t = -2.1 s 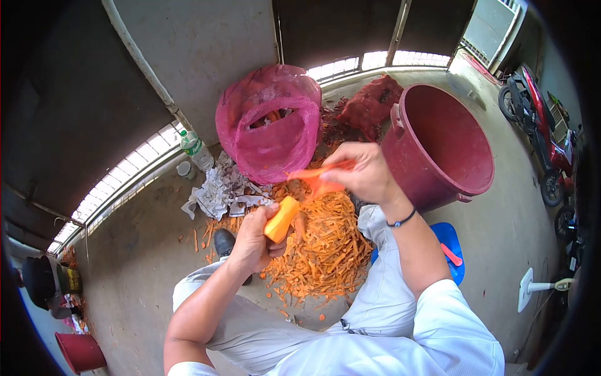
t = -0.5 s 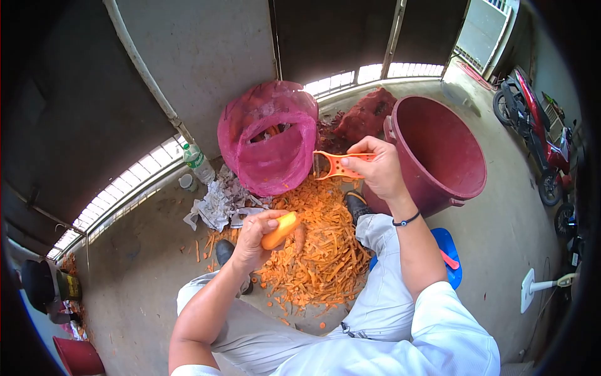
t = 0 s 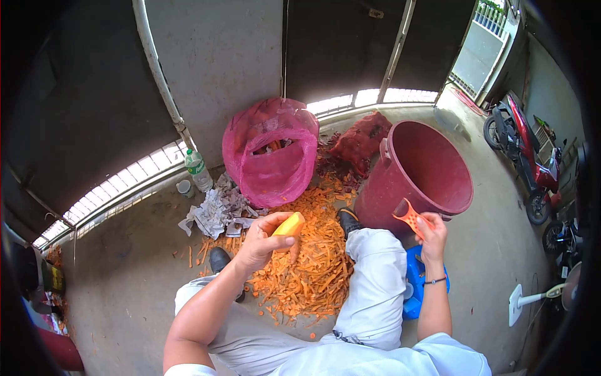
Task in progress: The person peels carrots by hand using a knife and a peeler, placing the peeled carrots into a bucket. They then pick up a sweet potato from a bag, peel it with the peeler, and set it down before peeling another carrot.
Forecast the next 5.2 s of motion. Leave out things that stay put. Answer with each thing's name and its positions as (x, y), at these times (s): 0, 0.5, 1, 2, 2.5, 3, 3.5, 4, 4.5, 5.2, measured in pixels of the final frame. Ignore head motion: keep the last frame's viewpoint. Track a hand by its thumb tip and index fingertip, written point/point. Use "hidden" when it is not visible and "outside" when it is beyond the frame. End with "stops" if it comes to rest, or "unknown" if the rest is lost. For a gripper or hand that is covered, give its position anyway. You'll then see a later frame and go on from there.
short peeled carrot: (287, 227) (295, 229) (297, 241) (294, 232) (298, 236) (284, 233) (286, 235) (292, 243) (293, 246) (289, 257)
orange peeler: (412, 219) (424, 233) (342, 236) (416, 241) (413, 274) stops
knife with pink-red handle: (435, 270) (435, 270) (435, 270) (435, 270) (427, 263) (429, 264) (415, 242) (320, 248) (319, 251) (351, 218)
left hand: (289, 238)/(298, 217) (307, 241)/(303, 220) (306, 253)/(305, 230) (298, 245)/(299, 224) (299, 247)/(303, 220) (279, 225)/(294, 220) (286, 220)/(294, 225) (299, 246)/(302, 242) (299, 253)/(302, 244) (301, 268)/(299, 253)
right hand: (419, 219)/(422, 216) (431, 239)/(435, 233) (345, 234)/(346, 223) (418, 242)/(424, 240) (432, 268)/(436, 258) (427, 269)/(431, 264) (409, 244)/(412, 237) (312, 258)/(315, 242) (313, 261)/(316, 245) (345, 221)/(348, 215)

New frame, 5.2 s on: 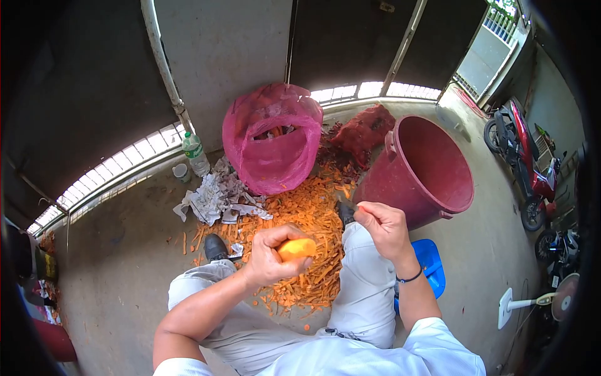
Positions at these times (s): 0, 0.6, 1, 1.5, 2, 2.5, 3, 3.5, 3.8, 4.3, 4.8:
short peeled carrot: (297, 249) (299, 242) (310, 236) (302, 223) (305, 233) (303, 235) (307, 231) (292, 234) (291, 240) (289, 254) (298, 234)
knife with pink-red handle: (359, 210) (328, 249) (345, 236) (342, 222) (331, 240) (334, 244) (339, 237) (328, 242) (339, 236) (351, 211) (343, 232)
left hand: (310, 261)/(307, 245) (305, 259)/(306, 236) (322, 246)/(312, 217) (310, 234)/(307, 210) (307, 247)/(297, 224) (310, 250)/(292, 224) (319, 252)/(309, 222) (312, 240)/(290, 227) (308, 244)/(291, 232) (309, 248)/(295, 237) (320, 250)/(317, 226)
right hand: (357, 214)/(358, 207) (322, 268)/(330, 243) (315, 253)/(320, 231) (335, 230)/(332, 225) (328, 256)/(330, 235) (325, 261)/(328, 241) (329, 255)/(334, 235) (321, 262)/(326, 238) (331, 253)/(338, 234) (345, 230)/(349, 215) (341, 242)/(345, 226)

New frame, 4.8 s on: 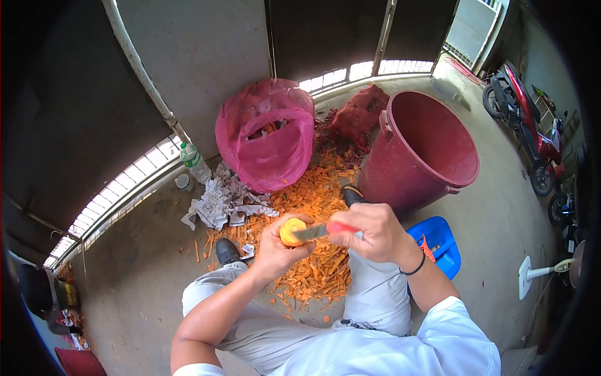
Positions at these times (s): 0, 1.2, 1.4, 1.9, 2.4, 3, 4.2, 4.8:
short peeled carrot: (293, 232) (297, 242) (299, 244) (301, 248) (304, 241) (301, 238) (311, 233) (310, 234)
knife with pink-red handle: (328, 228) (321, 242) (336, 221) (338, 215) (337, 218) (330, 241) (338, 223) (350, 201)
left hand: (317, 245)/(311, 221) (319, 257)/(311, 241) (317, 256)/(312, 241) (316, 251)/(308, 237) (313, 244)/(306, 225) (307, 238)/(300, 224) (305, 240)/(300, 222) (318, 246)/(310, 228)
right hand: (335, 236)/(338, 219) (328, 256)/(335, 237) (338, 233)/(351, 221) (341, 227)/(352, 216) (337, 236)/(349, 219) (337, 251)/(344, 235) (312, 237)/(315, 223) (331, 210)/(332, 212)

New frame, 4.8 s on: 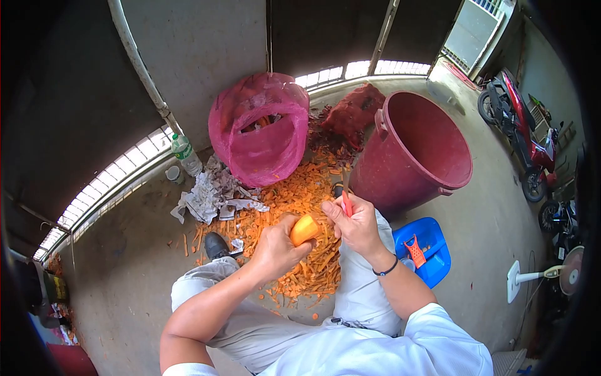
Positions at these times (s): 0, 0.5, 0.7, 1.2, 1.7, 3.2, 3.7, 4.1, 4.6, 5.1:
short peeled carrot: (303, 230) (304, 226) (310, 232) (296, 217) (287, 219) (289, 221) (306, 224) (304, 213) (316, 204) (409, 155)
knife with pink-red handle: (346, 197) (337, 208) (342, 203) (338, 201) (304, 225) (326, 197) (332, 206) (353, 190) (349, 188) (430, 171)
left hand: (312, 243)/(304, 225) (319, 249)/(316, 226) (321, 254)/(320, 225) (277, 201)/(300, 198) (272, 203)/(294, 221) (271, 207)/(293, 222) (298, 222)/(304, 200) (299, 227)/(293, 204) (314, 219)/(303, 187) (297, 160)/(302, 176)
right hand: (326, 206)/(326, 209) (320, 208)/(321, 213) (323, 206)/(327, 213) (322, 209)/(325, 208) (304, 235)/(317, 228) (322, 209)/(334, 208) (318, 220)/(312, 203) (334, 210)/(327, 192) (338, 190)/(332, 187) (414, 162)/(418, 157)

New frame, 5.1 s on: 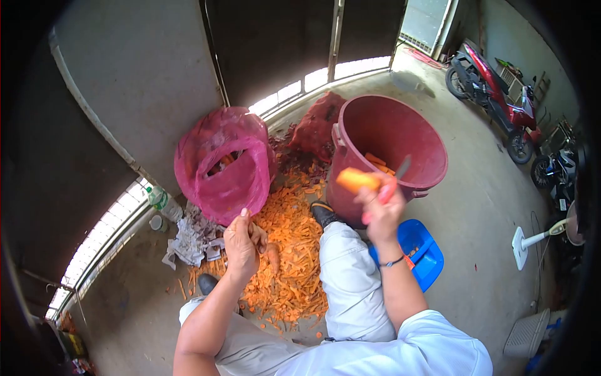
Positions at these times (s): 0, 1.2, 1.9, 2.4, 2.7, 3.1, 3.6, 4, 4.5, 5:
knife with pink-red handle: (391, 185) (417, 248) stops
forked unpeeled carrot: (272, 257) (272, 257) (270, 254) (263, 246) (264, 227) (257, 235) (248, 237) (260, 247) (294, 260) (291, 255)
left hand: (243, 212)/(253, 226) (258, 252)/(252, 245) (278, 263)/(269, 268) (263, 247)/(256, 252) (243, 227)/(242, 240) (216, 229)/(240, 236) (261, 268)/(251, 241) (268, 280)/(256, 234) (290, 283)/(296, 261) (290, 282)/(294, 252)
right hand: (364, 188)/(369, 180) (399, 268)/(407, 255) (398, 266)/(407, 255) (400, 268)/(408, 255) (368, 255)/(377, 232) (279, 262)/(272, 227) (327, 250)/(324, 248) (391, 259)/(397, 254) (306, 243)/(310, 236) (298, 239)/(295, 233)

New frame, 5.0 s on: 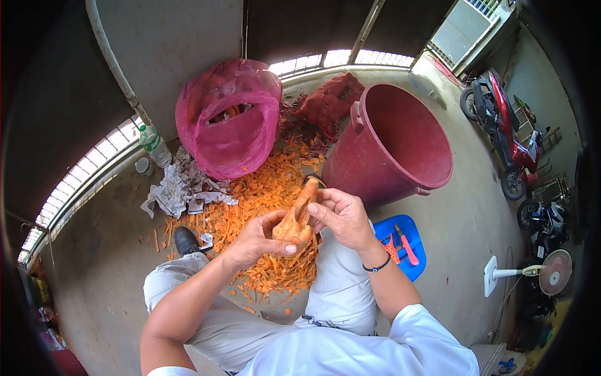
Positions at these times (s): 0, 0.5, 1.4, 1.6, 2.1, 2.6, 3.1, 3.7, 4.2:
orange peeler: (391, 249) (391, 249) (391, 249) (391, 249) (391, 249) (391, 249) (391, 249) (400, 227) (275, 153)
forked unpeeled carrot: (297, 220) (303, 203) (264, 195) (267, 196) (278, 201) (280, 189) (275, 199) (260, 214) (256, 210)
left hand: (295, 250)/(300, 218) (275, 214)/(284, 199) (277, 237)/(267, 180) (276, 235)/(269, 184) (272, 238)/(273, 189) (242, 188)/(241, 164) (259, 209)/(253, 193) (258, 219)/(259, 206) (263, 202)/(262, 193)
right hand: (312, 204)/(307, 197) (397, 211)/(400, 205) (399, 251)/(409, 242) (400, 250)/(409, 242) (399, 253)/(409, 244) (397, 251)/(405, 243) (401, 249)/(406, 244) (394, 232)/(402, 229) (278, 166)/(281, 145)

